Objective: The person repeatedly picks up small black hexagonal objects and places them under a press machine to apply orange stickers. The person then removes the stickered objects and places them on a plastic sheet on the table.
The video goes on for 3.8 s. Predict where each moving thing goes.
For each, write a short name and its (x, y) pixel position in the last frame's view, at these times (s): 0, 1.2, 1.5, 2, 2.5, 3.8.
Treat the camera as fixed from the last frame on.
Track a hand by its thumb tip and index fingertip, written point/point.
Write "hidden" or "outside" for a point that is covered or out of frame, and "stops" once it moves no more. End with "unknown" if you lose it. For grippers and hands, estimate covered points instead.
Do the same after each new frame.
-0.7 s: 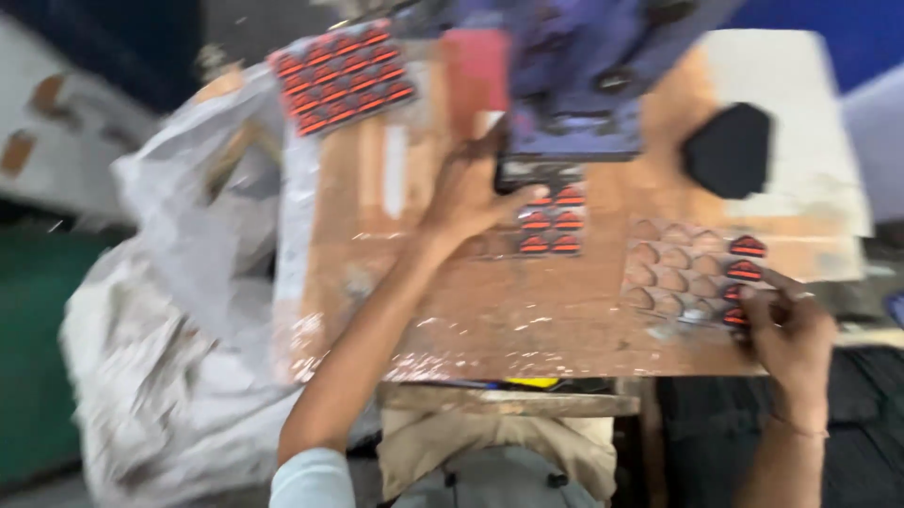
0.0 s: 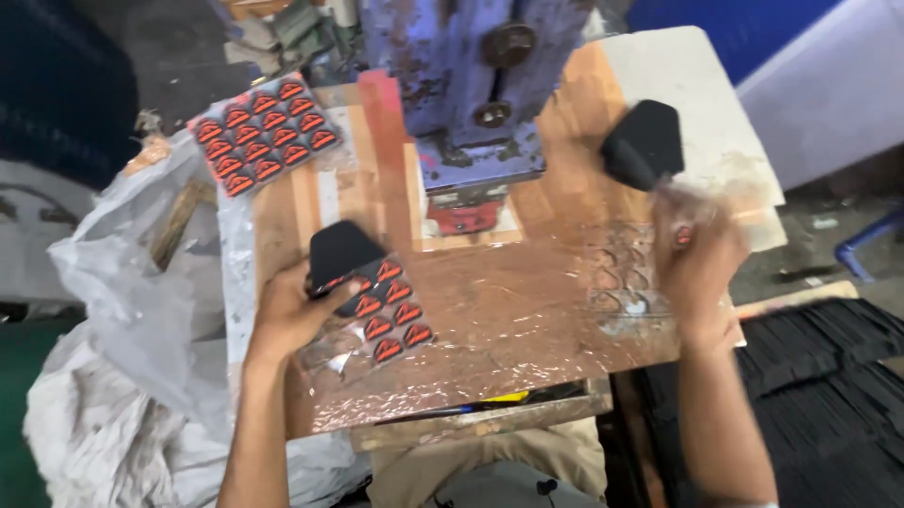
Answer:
clear sheet with eight orange stickers: (364, 322) (302, 302) (302, 302) (302, 302) (302, 302) (403, 387)
clear sheet with four orange stickers: (643, 271) (643, 271) (671, 292) (439, 237) (437, 238) (439, 254)
black hexagonal piece: (343, 250) (313, 234) (313, 234) (313, 234) (313, 234) (389, 318)
left hand: (359, 288)/(350, 265) (462, 268)/(447, 221) (462, 270)/(445, 222) (451, 264)/(446, 216) (445, 263)/(447, 219) (398, 343)/(380, 311)
right hand: (639, 223)/(642, 206) (590, 270)/(640, 222) (727, 308)/(730, 301) (488, 239)/(489, 224) (484, 238)/(491, 208) (481, 338)/(482, 308)

